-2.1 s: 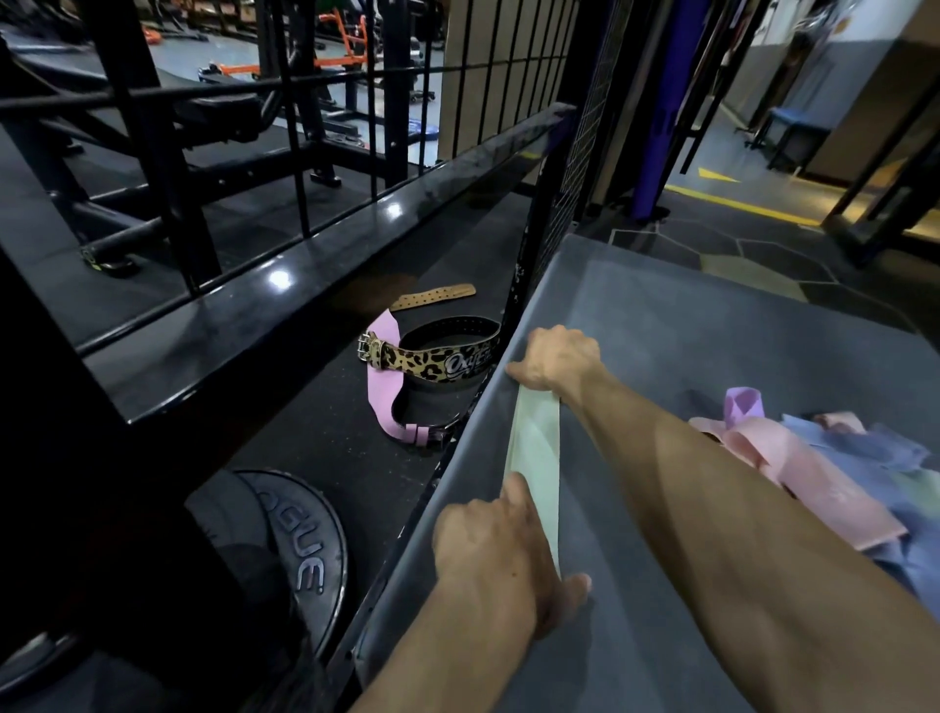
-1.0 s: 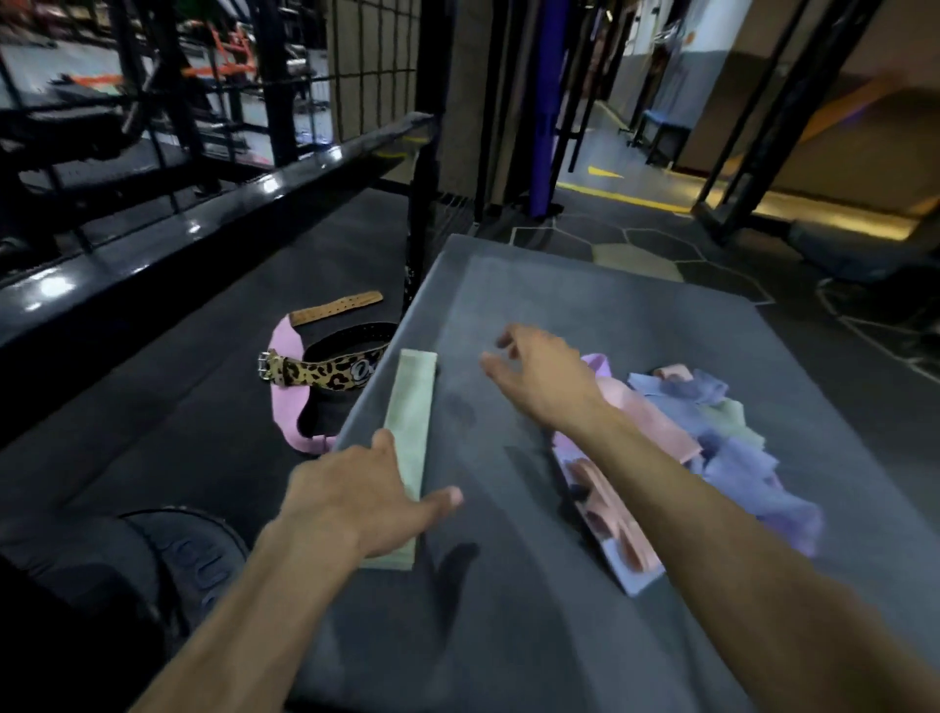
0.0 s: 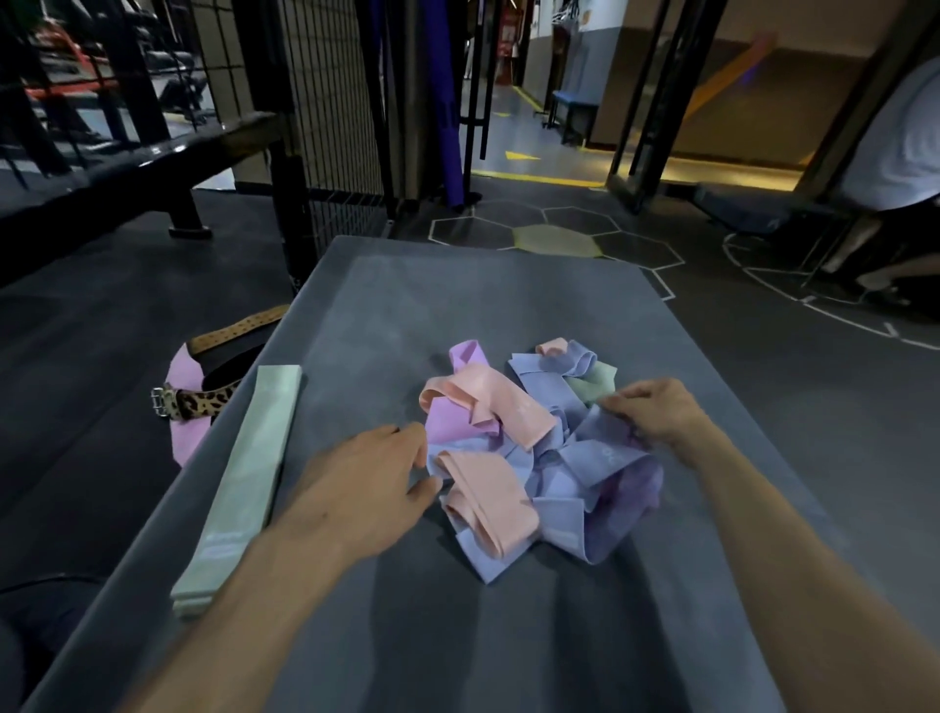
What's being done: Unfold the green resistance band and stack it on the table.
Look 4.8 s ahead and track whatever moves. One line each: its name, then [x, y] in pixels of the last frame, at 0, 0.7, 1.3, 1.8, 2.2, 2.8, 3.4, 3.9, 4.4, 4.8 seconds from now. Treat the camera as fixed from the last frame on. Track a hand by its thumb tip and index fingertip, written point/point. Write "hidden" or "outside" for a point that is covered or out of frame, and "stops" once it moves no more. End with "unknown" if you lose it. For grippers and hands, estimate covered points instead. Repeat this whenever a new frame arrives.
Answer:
green resistance band: [593, 382] [574, 284] [369, 459] [261, 416] [233, 435] [253, 466] [246, 481] [244, 485] [247, 454] [243, 440]
left hand: [442, 463]/[418, 457] [402, 432]/[401, 426] [352, 586]/[394, 559] [204, 556]/[203, 599] [152, 553]/[142, 567] [214, 535]/[196, 543] [195, 546]/[178, 543] [179, 560]/[184, 550] [235, 520]/[253, 473] [244, 496]/[255, 475]
right hand: [600, 404]/[616, 419] [642, 135]/[640, 128] [361, 210]/[362, 203] [292, 221]/[285, 231] [283, 306]/[289, 300] [274, 355]/[273, 354] [270, 372]/[272, 369] [235, 368]/[274, 366] [241, 370]/[270, 361] [218, 382]/[283, 346]

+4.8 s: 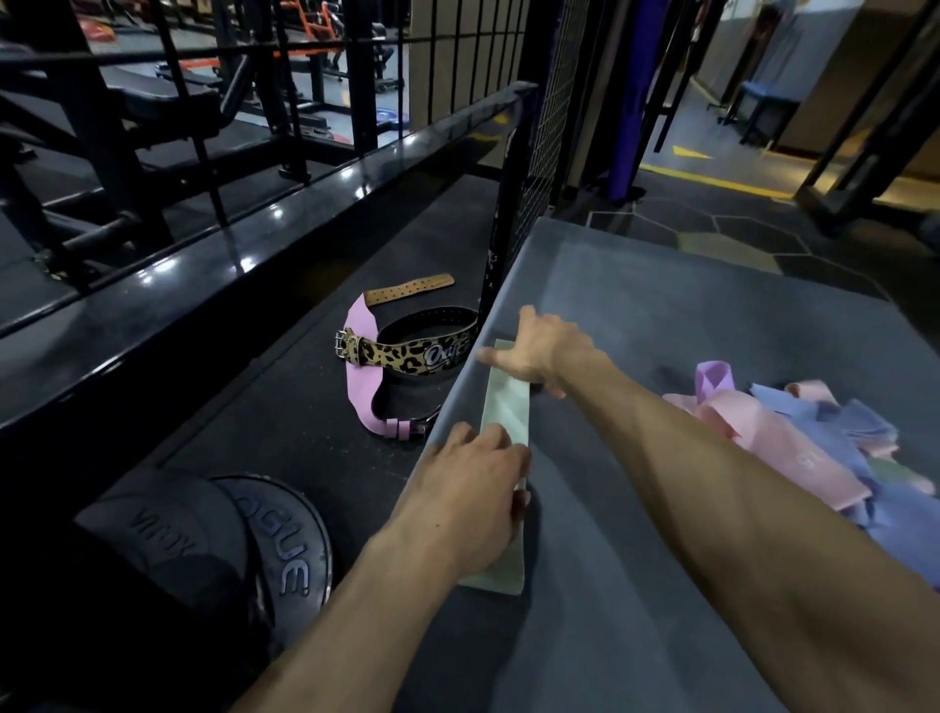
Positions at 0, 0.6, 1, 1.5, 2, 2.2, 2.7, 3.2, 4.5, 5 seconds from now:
green resistance band: [507, 419] [520, 454] stops
green resistance band: [899, 473] [899, 473] [899, 473] [899, 473] [913, 448] outside outside [818, 468] [679, 560] [601, 495]
left hand: [525, 481]/[525, 460] [512, 476]/[523, 446] [525, 476]/[537, 436] [768, 533]/[770, 520] [772, 525]/[777, 516] [772, 530]/[777, 523] [807, 480]/[828, 465] [800, 479]/[822, 494] [592, 645]/[587, 664] [487, 542]/[478, 575]
right hand: [476, 352]/[527, 327] [520, 441]/[510, 430] [607, 446]/[593, 430] outside [918, 458]/[919, 467] outside outside [855, 420]/[826, 402] [791, 431]/[792, 439] [754, 386]/[749, 368]

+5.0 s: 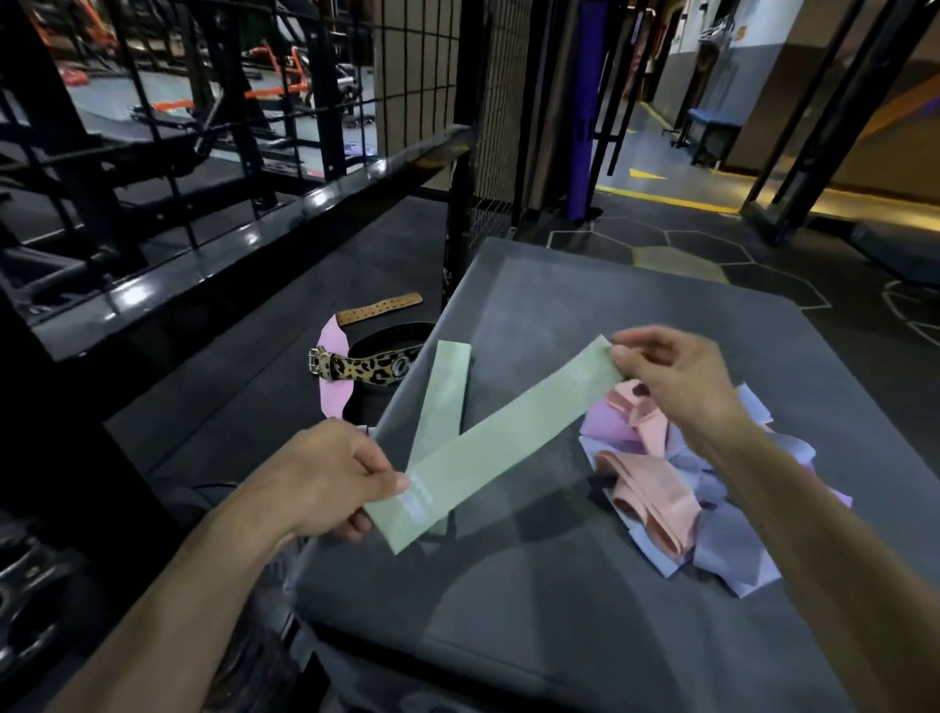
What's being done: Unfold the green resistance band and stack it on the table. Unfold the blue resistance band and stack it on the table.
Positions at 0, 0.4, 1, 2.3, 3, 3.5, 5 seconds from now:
green resistance band: [496, 444] [459, 396] [444, 422] [441, 432] [438, 437] [439, 426] [439, 426]
left hand: [405, 482]/[396, 504] [391, 460]/[382, 483] [419, 471]/[405, 477] [417, 486]/[431, 459] [426, 454]/[432, 447] [421, 439]/[430, 427] [597, 454]/[606, 452]
right hand: [615, 356]/[613, 344] [514, 283]/[515, 285] [453, 329]/[448, 330] [417, 356]/[448, 349] [430, 412]/[440, 405] [451, 435]/[466, 438] [752, 503]/[741, 471]

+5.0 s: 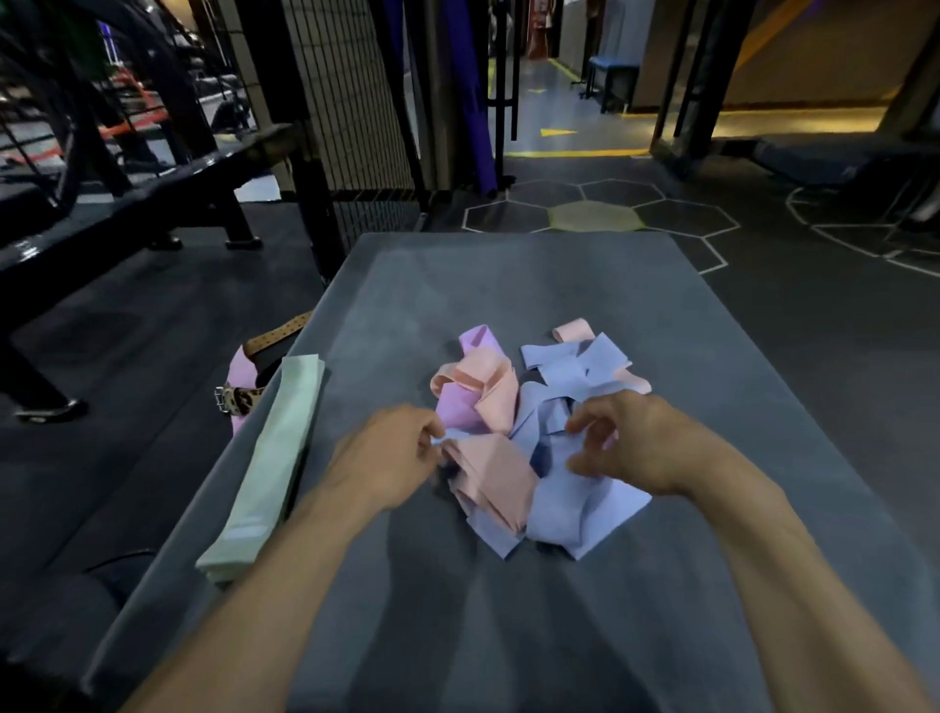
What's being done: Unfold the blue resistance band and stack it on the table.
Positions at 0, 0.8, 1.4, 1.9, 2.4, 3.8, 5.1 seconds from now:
blue resistance band: [566, 500] [607, 364] [527, 424] [412, 411] [403, 448] [341, 455] [376, 426]
folded pink resistance band: [493, 478] [528, 442] [531, 494] stops
left hand: [430, 447]/[441, 443] [506, 450]/[527, 436] [446, 391]/[460, 356] [368, 356]/[357, 343] [368, 380]/[380, 388] [335, 336]/[373, 377] [324, 334]/[331, 320]
right hand: [572, 464]/[567, 432] [613, 347]/[620, 359] [522, 368]/[529, 390] [440, 408]/[425, 415] [431, 366]/[424, 379] [359, 422]/[366, 454] [369, 394]/[392, 415]

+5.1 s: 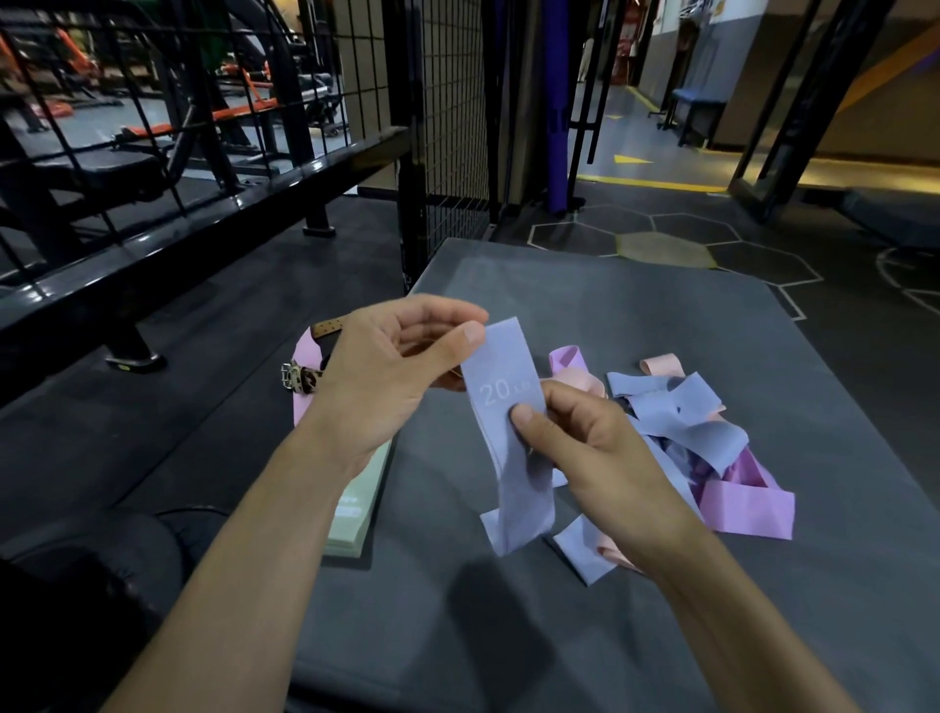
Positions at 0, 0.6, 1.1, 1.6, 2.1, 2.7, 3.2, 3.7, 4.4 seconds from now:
blue resistance band: [511, 434] [481, 399] [461, 436] [467, 442] [465, 443] [481, 468] stops
blue resistance band: [565, 452] [565, 452] [565, 452] [565, 452] [565, 452] [565, 452] [575, 470] [593, 418] [581, 367]
purple resistance band: [567, 360] [567, 360] [567, 360] [567, 360] [567, 360] [567, 360] [567, 360] [624, 375] [660, 390]
pink resistance band: [579, 384] [579, 384] [579, 384] [579, 384] [579, 384] [579, 384] [585, 395] [648, 392] hidden
left hand: [475, 336]/[480, 323] [417, 240]/[426, 220] [444, 320]/[449, 319] [446, 354]/[457, 364] [448, 353]/[462, 357] [543, 452]/[500, 452] [555, 463]/[543, 467] [534, 412]/[528, 411] [512, 320]/[515, 314]
right hand: [514, 401]/[514, 425] [493, 464]/[483, 468] [464, 521]/[468, 480] [473, 515]/[462, 464] [464, 525]/[461, 483] [577, 451]/[571, 437] [568, 454]/[564, 438] [679, 393]/[670, 369] [707, 417]/[726, 415]

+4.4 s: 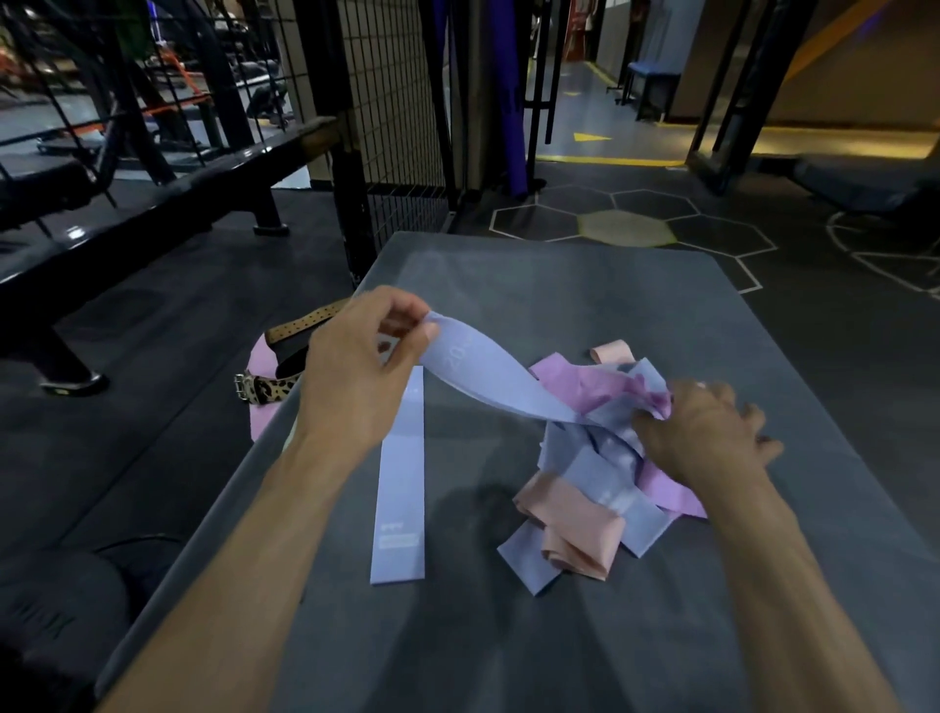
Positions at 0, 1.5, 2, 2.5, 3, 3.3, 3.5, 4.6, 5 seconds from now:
blue resistance band: [496, 375] [423, 419] [409, 458] [390, 462] [390, 456] [389, 458] [389, 459] [430, 453] [430, 453]
blue resistance band: [605, 482] [605, 482] [605, 482] [605, 482] [605, 482] [605, 482] [605, 482] [605, 482] [569, 451]
left hand: [428, 327]/[429, 321] [350, 282]/[358, 270] [348, 308]/[353, 297] [396, 337]/[400, 337] [399, 355]/[410, 360] [402, 357]/[410, 359] [406, 359]/[412, 362] [482, 419]/[483, 416] [554, 417]/[543, 421]
right hand: [645, 408]/[665, 403] [485, 470]/[486, 492] [469, 520]/[475, 523] [396, 527]/[417, 515] [407, 522]/[416, 506] [401, 530]/[414, 499] [402, 532]/[418, 497] [459, 497]/[473, 482] [589, 434]/[580, 435]

